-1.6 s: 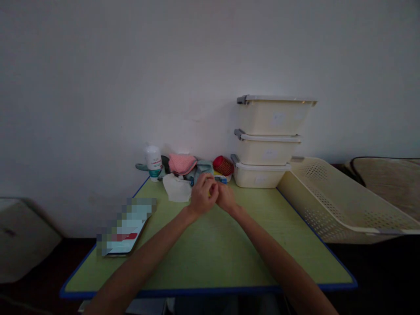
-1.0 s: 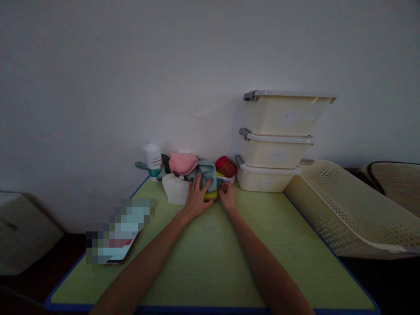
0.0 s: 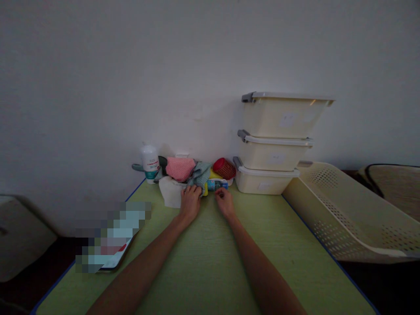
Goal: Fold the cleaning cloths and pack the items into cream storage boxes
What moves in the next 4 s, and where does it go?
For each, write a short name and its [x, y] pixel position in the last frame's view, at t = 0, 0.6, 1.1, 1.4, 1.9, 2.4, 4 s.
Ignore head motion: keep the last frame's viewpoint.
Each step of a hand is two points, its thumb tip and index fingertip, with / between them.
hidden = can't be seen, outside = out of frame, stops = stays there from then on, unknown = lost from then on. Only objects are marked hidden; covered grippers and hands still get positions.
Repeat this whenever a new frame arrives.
white box lid with grey handle: [289, 96] [289, 96] [289, 96] [289, 96] [290, 98] [297, 92] [282, 212]
left hand: [200, 195]/[202, 195] [211, 201]/[212, 195] [231, 156]/[230, 151] [259, 134]/[247, 122] [266, 137]/[257, 130] [265, 136]/[258, 125] [245, 239]/[241, 220]
right hand: [212, 190]/[213, 186] [221, 186]/[221, 182] [299, 139]/[301, 136] [314, 131]/[317, 127] [298, 136]/[297, 133] [307, 131]/[309, 129] [295, 245]/[301, 239]

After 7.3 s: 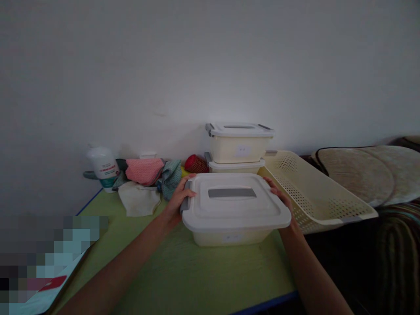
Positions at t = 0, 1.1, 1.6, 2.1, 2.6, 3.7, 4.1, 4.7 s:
white box lid with grey handle: [234, 198] [234, 198] [232, 196] [234, 199] [234, 198] [250, 132] [245, 130] [242, 128]
left hand: [195, 193]/[195, 177] [186, 192]/[189, 177] [186, 191]/[188, 180] [189, 216]/[188, 194] [192, 217]/[187, 193] [217, 145]/[206, 129] [221, 137]/[214, 126] [221, 130]/[216, 127]
right hand: [271, 188]/[264, 175] [271, 187]/[262, 177] [271, 188]/[268, 182] [293, 216]/[283, 204] [288, 220]/[282, 205] [303, 142]/[298, 135] [286, 134]/[282, 131] [276, 128]/[271, 130]

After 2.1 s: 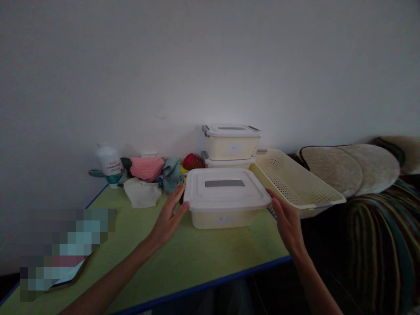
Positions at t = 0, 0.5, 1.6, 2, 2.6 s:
white box lid with grey handle: [226, 187] [226, 186] [238, 132] [236, 131] [233, 129]
left hand: [189, 201]/[187, 185] [191, 202]/[187, 184] [211, 143]/[202, 130] [215, 136]/[209, 128] [215, 131]/[211, 128]
right hand: [272, 198]/[266, 190] [268, 202]/[265, 192] [280, 140]/[278, 135] [269, 134]/[267, 132] [262, 129]/[259, 130]

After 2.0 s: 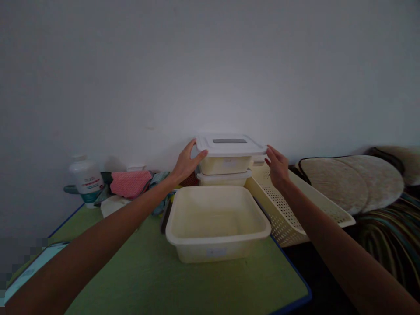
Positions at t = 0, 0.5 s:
right hand: [266, 147]/[264, 144] [258, 141]/[255, 142]

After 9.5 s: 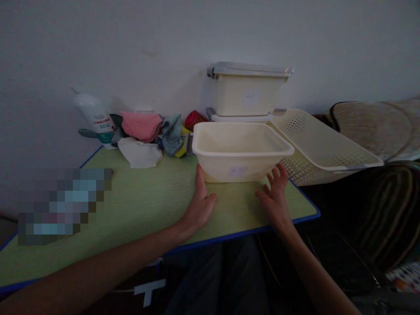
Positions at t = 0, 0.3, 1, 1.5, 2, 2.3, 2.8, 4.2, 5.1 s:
cream storage box: [240, 153] [248, 150] [256, 149] [260, 146] stops
blue-grey cleaning cloth: [171, 134] [171, 134] [171, 134] [171, 134] [171, 134] [171, 134] [171, 134] [165, 117] [162, 134]
left hand: [216, 194]/[200, 160] [222, 192]/[208, 158] [224, 195]/[221, 162] [206, 188]/[208, 155] [170, 167]/[172, 147] [172, 169]/[178, 158] [177, 170]/[182, 156] [132, 109]/[131, 111] [154, 133]/[155, 117]
right hand: [257, 192]/[274, 161] [262, 187]/[279, 160] [264, 184]/[280, 161] [236, 187]/[226, 180] [184, 166]/[173, 162] [183, 168]/[174, 165] [184, 167]/[175, 164] [184, 165]/[182, 147] [182, 164]/[178, 149]

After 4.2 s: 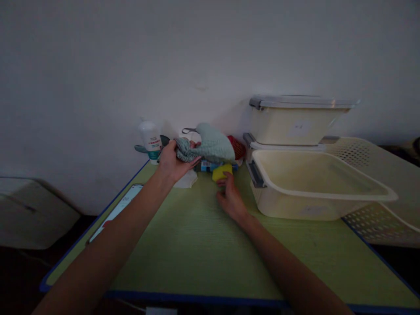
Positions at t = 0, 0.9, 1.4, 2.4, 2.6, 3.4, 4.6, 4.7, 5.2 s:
blue-grey cleaning cloth: [209, 145] [203, 159] [199, 141] stops
pink cleaning cloth: [183, 148] [183, 148] [181, 154] [198, 127] [205, 178] [202, 226] [210, 231] stops
left hand: [186, 140]/[186, 143] [198, 160]/[201, 145] [200, 171]/[200, 151] [170, 107]/[187, 103] [179, 139]/[197, 145] [195, 190]/[192, 199] [186, 196]/[193, 202] [183, 193]/[189, 197] [192, 200]/[195, 203]
right hand: [219, 192]/[219, 174] [219, 193]/[217, 177] stops

